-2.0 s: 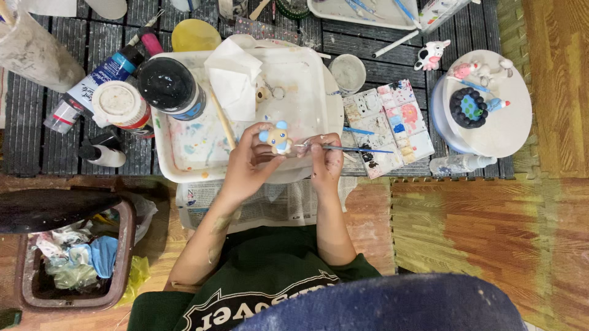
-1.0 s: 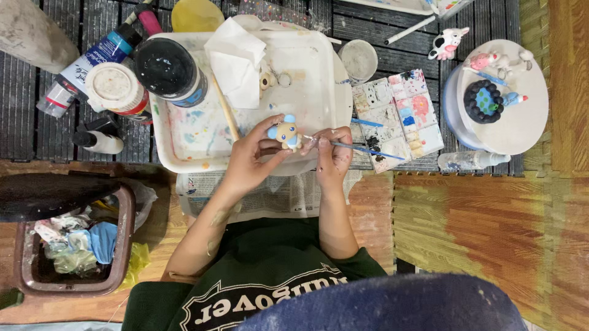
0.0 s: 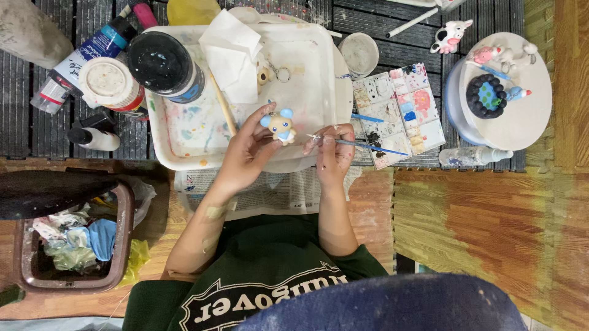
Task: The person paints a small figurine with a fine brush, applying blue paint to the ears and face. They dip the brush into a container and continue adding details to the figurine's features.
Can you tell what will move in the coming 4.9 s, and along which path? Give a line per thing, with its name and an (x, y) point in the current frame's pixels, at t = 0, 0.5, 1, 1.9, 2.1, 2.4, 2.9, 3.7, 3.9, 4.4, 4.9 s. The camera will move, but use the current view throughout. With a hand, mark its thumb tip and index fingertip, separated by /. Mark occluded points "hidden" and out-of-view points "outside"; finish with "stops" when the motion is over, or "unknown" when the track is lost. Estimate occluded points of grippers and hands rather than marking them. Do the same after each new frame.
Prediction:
fine blue paintbrush: (357, 144) (358, 145) (356, 146) (442, 168) (442, 170) (445, 178) (437, 170) (436, 164) (436, 163) (436, 164) (417, 153)
right hand: (327, 134)/(330, 135) (327, 134)/(330, 135) (325, 134)/(328, 134) (435, 154)/(430, 154) (434, 156)/(433, 159) (443, 163)/(435, 159) (436, 159)/(435, 157) (437, 156)/(432, 156) (436, 156)/(432, 157) (436, 157)/(429, 156) (413, 143)/(407, 143)

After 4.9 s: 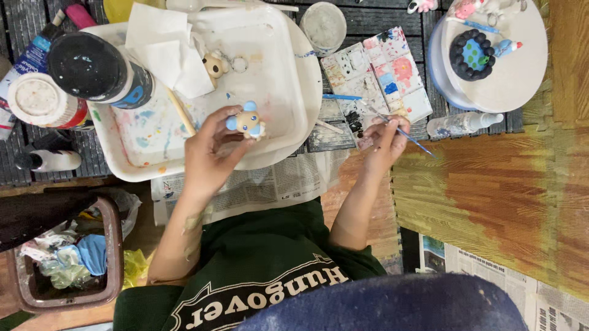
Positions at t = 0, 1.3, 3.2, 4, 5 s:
beige figurine with blue ears: (248, 122) (263, 120) stops
fine blue paintbrush: (400, 131) outside hidden hidden hidden
fine red paintbrush: hidden outside hidden (282, 25) outside
white paper tissue: (168, 50) (168, 50) (168, 50) (168, 50) (181, 57)
left hand: (252, 138)/(238, 106) (232, 153)/(223, 116) (211, 147)/(191, 123) (233, 113)/(203, 85) (199, 118)/(194, 93)
right hand: (395, 120)/(389, 121) outside unknown

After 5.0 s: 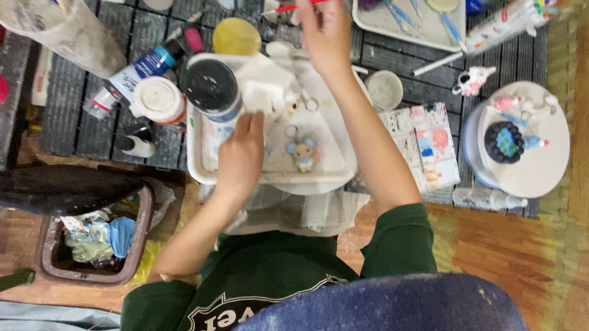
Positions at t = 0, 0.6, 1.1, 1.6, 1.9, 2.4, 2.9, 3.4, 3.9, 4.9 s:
beige figurine with blue ears: (303, 154) (303, 154) (303, 154) (303, 154) (303, 154) (303, 154) (303, 154) (303, 154) (303, 154) (307, 139)
fine red paintbrush: (294, 7) outside (263, 44) (295, 146) (308, 153) (429, 186) (468, 177) (478, 152) (481, 159) (342, 96)
white paper tissue: (265, 85) (241, 154) (233, 159) (248, 167) (250, 193) (234, 184) (223, 135) (233, 126) stops
left hand: (252, 135)/(257, 115) (223, 165)/(209, 154) (217, 161)/(207, 147) (232, 172)/(233, 146) (232, 174)/(249, 167) (210, 173)/(210, 166) (200, 144)/(208, 135) (270, 150)/(269, 141) (295, 162)/(294, 137) (307, 163)/(296, 125)
right hand: outside/(298, 2) outside outside (308, 134)/(309, 132) (315, 144)/(313, 141) (435, 188)/(426, 179) (457, 166)/(458, 165) (459, 144)/(461, 146) (472, 149)/(465, 147) (321, 109)/(319, 117)

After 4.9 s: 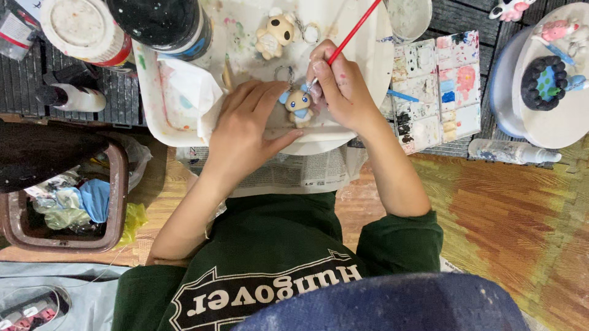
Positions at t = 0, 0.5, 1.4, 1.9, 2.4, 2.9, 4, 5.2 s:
beige figurine with blue ears: (298, 103) (299, 104) (298, 104) (299, 104) (298, 105) (299, 105) (299, 105) (295, 115)
fine red paintbrush: (346, 40) (339, 45) (334, 49) (335, 50) (333, 51) (335, 52) (334, 53) (395, 47)
right hand: (316, 60)/(314, 70) (313, 63)/(310, 74) (310, 65)/(308, 75) (312, 63)/(308, 74) (311, 65)/(307, 73) (312, 64)/(308, 74) (313, 63)/(309, 74) (364, 52)/(356, 57)

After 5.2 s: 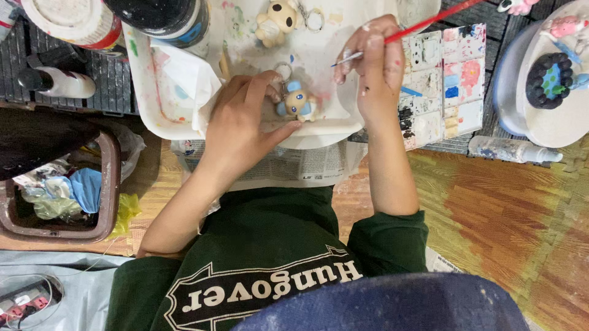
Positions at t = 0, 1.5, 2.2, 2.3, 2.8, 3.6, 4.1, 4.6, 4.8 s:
beige figurine with blue ears: (296, 103) (297, 107) (296, 110) (292, 103) (297, 115) stops
fine red paintbrush: (405, 33) (349, 136) (369, 133) (395, 117) (395, 127) stops
left hand: (294, 125)/(277, 79) (287, 120)/(281, 86) (279, 120)/(292, 90) (276, 116)/(288, 88) (285, 130)/(293, 93) stops
right hand: (372, 37)/(363, 43) (314, 105)/(336, 98) (361, 67)/(350, 76) (379, 78)/(370, 74) (344, 121)/(348, 111) (338, 120)/(338, 110) stops

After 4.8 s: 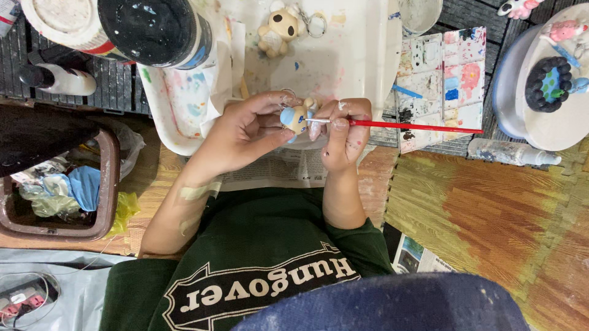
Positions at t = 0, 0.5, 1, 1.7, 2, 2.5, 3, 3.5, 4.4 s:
beige figurine with blue ears: (296, 119) (296, 118) (297, 118) (287, 103) (284, 99) (297, 108) (294, 104) (293, 105) (297, 111)
fine red paintbrush: (392, 125) (393, 124) (395, 125) (426, 118) (466, 146) (330, 158) (475, 161) (500, 115) (422, 153)
left hand: (288, 135)/(296, 99) (289, 136)/(296, 98) (289, 137)/(295, 99) (270, 104)/(287, 84) (267, 106)/(285, 80) (282, 116)/(292, 87) (281, 112)/(288, 85) (280, 116)/(288, 86) (285, 123)/(291, 91)
right hand: (340, 121)/(338, 110) (340, 119)/(338, 110) (342, 118)/(340, 110) (407, 119)/(394, 122) (451, 135)/(444, 129) (302, 137)/(331, 122) (458, 123)/(443, 113) (472, 98)/(476, 101) (381, 129)/(378, 126)

